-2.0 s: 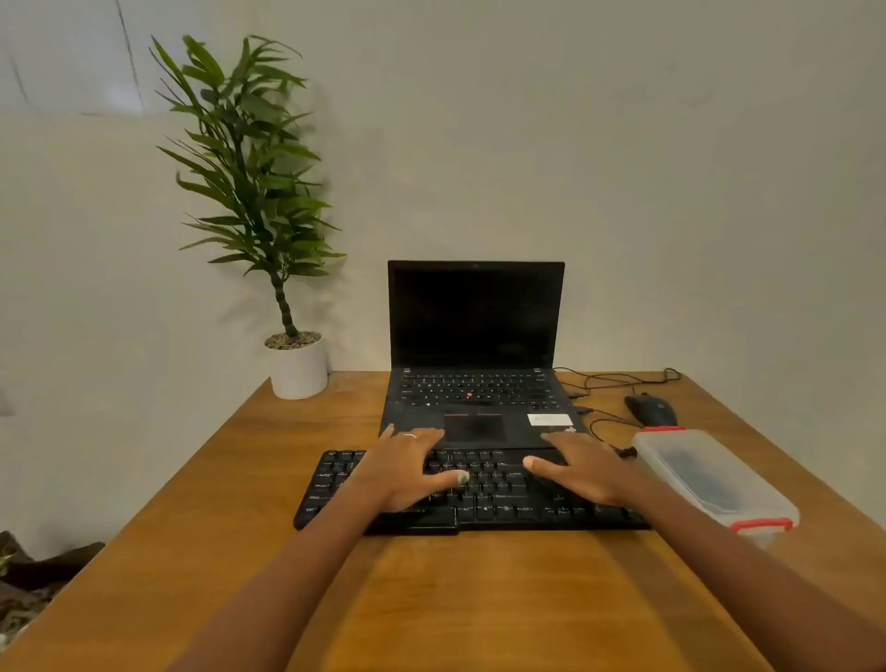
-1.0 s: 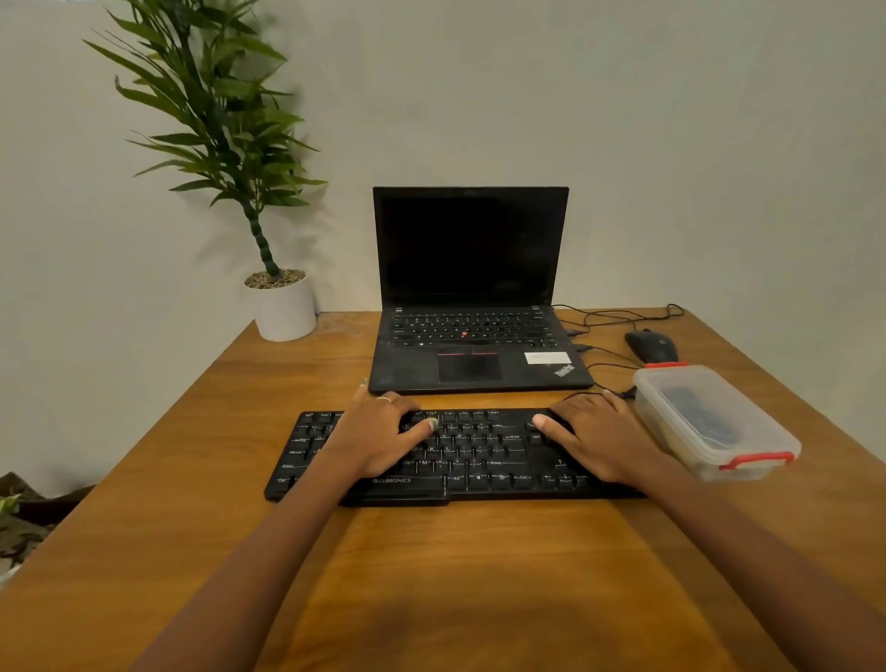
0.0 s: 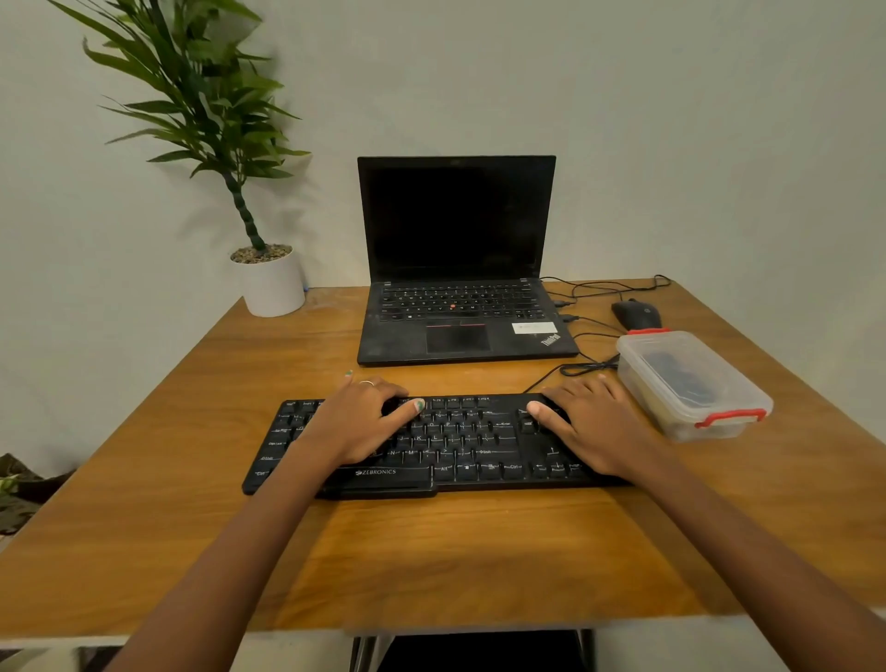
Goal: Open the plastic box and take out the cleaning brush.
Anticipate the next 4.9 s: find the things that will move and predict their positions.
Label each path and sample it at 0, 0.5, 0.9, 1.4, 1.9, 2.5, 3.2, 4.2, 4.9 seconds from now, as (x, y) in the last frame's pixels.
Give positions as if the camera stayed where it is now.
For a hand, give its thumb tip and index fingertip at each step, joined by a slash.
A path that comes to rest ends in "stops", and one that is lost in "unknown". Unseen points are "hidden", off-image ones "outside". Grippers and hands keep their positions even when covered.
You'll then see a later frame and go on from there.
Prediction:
clear plastic box with red latches: (688, 395) (688, 395) (687, 386) (729, 430) (723, 436) (732, 435) (720, 430) (733, 429) (714, 429)
clear plastic lid: (694, 374) (694, 374) (693, 368) (741, 412) (738, 418) (748, 416) (763, 383) (811, 435) (823, 433)
black retractable cleaning brush: (680, 378) (680, 378) (680, 378) (680, 378) (680, 378) (680, 378) (680, 378) (680, 378) (709, 407)
left hand: (418, 398)/(408, 391) (426, 398)/(416, 382) (564, 395)/(549, 360) (694, 355)/(685, 358) (688, 349)/(679, 367) (678, 360)/(663, 331) (759, 515)/(701, 423) (767, 510)/(690, 418) (761, 506)/(699, 419)
right hand: (534, 404)/(540, 390) (536, 402)/(540, 380) (647, 388)/(658, 359) (711, 456)/(716, 413) (765, 486)/(767, 458) (735, 477)/(761, 447) (794, 431)/(780, 403) (876, 462)/(885, 461) (687, 415)/(708, 391)

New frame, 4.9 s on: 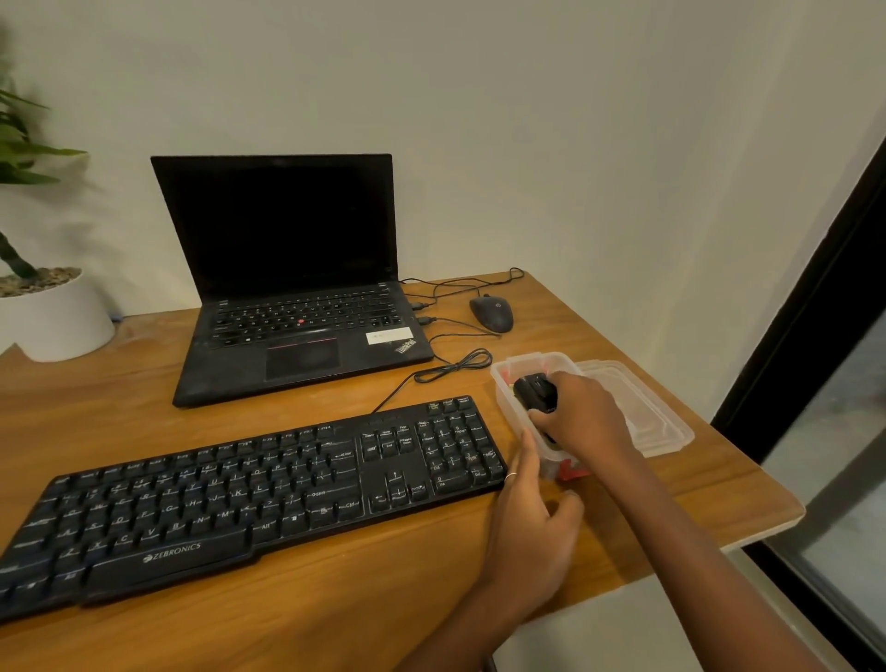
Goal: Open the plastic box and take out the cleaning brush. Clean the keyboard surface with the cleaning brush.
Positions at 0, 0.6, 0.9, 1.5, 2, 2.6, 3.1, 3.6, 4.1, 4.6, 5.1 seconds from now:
black retractable cleaning brush: (541, 399) (446, 400) (361, 437) (348, 459) (362, 461) (398, 431) (494, 409) (466, 361) (460, 367) (459, 374) (453, 374)
left hand: (578, 494)/(530, 414) (442, 392)/(469, 384) (357, 407)/(384, 394) (347, 437)/(373, 418) (364, 437)/(392, 411) (398, 405)/(422, 386) (440, 474)/(406, 374) (437, 500)/(405, 389) stops
right hand: (527, 408)/(545, 381) (425, 414)/(446, 350) (366, 442)/(385, 378) (363, 430)/(373, 385) (370, 421)/(381, 395) (407, 443)/(411, 411) (508, 407)/(516, 393) (474, 342)/(482, 351) (457, 340)/(473, 348) (457, 351)/(472, 358) (452, 349)/(469, 354)

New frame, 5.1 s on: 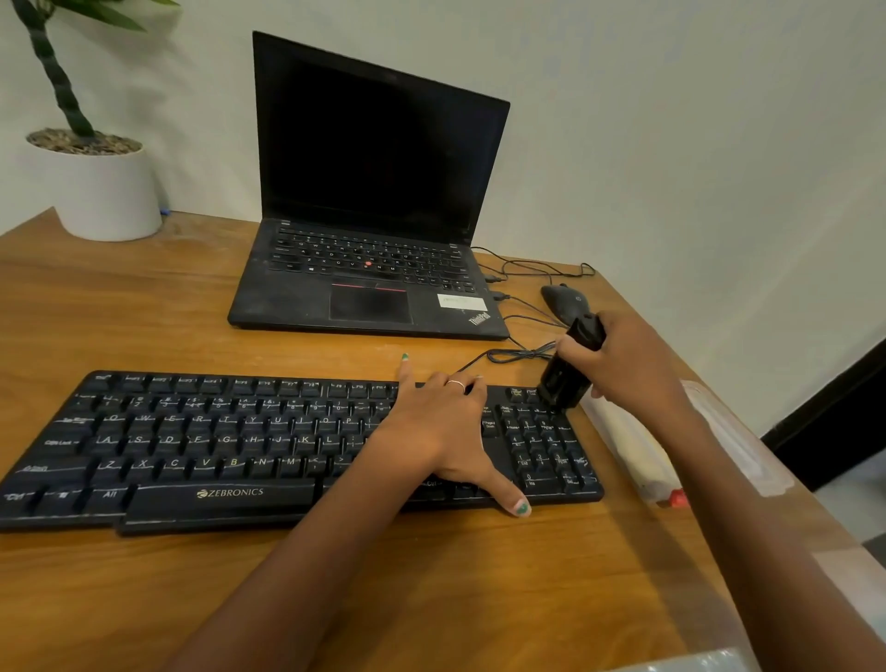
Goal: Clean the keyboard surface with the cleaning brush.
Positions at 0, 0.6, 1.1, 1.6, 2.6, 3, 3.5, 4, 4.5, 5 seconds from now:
black retractable cleaning brush: (570, 364) (577, 371) (588, 374) (597, 385) (599, 403) (614, 413) (626, 433) (642, 456) (632, 447) (608, 406)
right hand: (561, 335)/(579, 346) (559, 343)/(580, 352) (571, 347)/(593, 359) (575, 356)/(597, 370) (578, 371)/(603, 385) (584, 381)/(614, 395) (596, 399)/(621, 411) (617, 423)/(634, 426) (609, 417)/(628, 424) (592, 372)/(614, 380)

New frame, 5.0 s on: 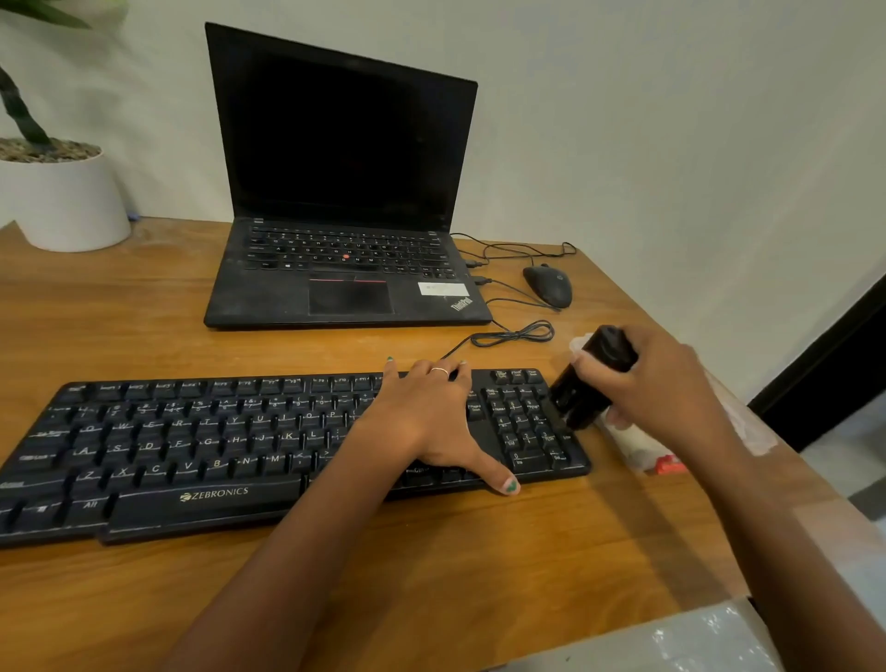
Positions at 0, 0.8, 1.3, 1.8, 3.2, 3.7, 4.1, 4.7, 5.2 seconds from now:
black retractable cleaning brush: (590, 380) (575, 375) (587, 387) (555, 335) (541, 334) (539, 344) (539, 347) (529, 337) (543, 349)
right hand: (571, 348)/(594, 354) (548, 349)/(570, 355) (558, 358)/(584, 365) (540, 307)/(563, 316) (522, 300)/(544, 299) (518, 307)/(530, 298) (516, 314)/(531, 302) (506, 307)/(523, 292) (520, 315)/(537, 302)

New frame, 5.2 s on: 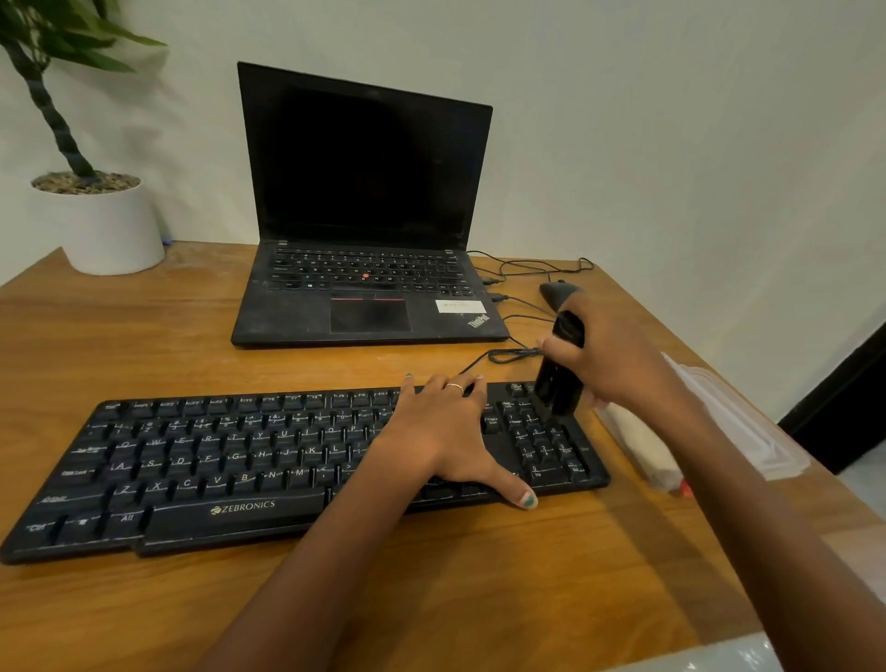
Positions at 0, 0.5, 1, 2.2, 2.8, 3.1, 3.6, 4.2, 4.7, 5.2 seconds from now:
black retractable cleaning brush: (561, 366) (565, 383) (552, 362) (579, 394) (592, 406) (596, 421) (595, 412) (584, 404) (585, 412) (554, 393)
right hand: (537, 332)/(553, 319) (533, 346)/(548, 334) (529, 334)/(545, 314) (558, 359)/(576, 349) (570, 372)/(589, 360) (570, 381)/(588, 371) (578, 375)/(596, 364) (570, 363)/(588, 355) (561, 371)/(581, 364) (534, 357)/(555, 346)

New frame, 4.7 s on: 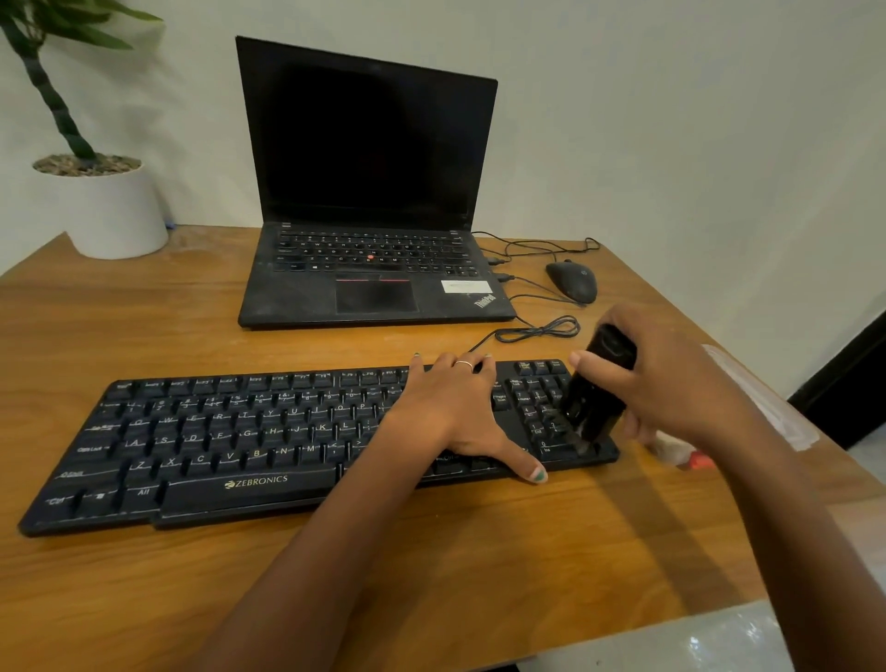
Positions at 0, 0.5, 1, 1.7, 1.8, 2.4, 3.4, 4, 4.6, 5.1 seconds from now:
black retractable cleaning brush: (595, 387) (564, 368) (576, 373) (568, 368) (555, 355) (563, 366) (534, 329) (543, 329) (559, 359) (559, 352)
right hand: (571, 346)/(591, 339) (543, 332)/(565, 321) (555, 335)/(574, 332) (547, 331)/(566, 323) (539, 316)/(560, 308) (534, 329)/(549, 314) (518, 297)/(537, 280) (525, 296)/(544, 280) (528, 327)/(544, 314) (538, 316)/(557, 303)

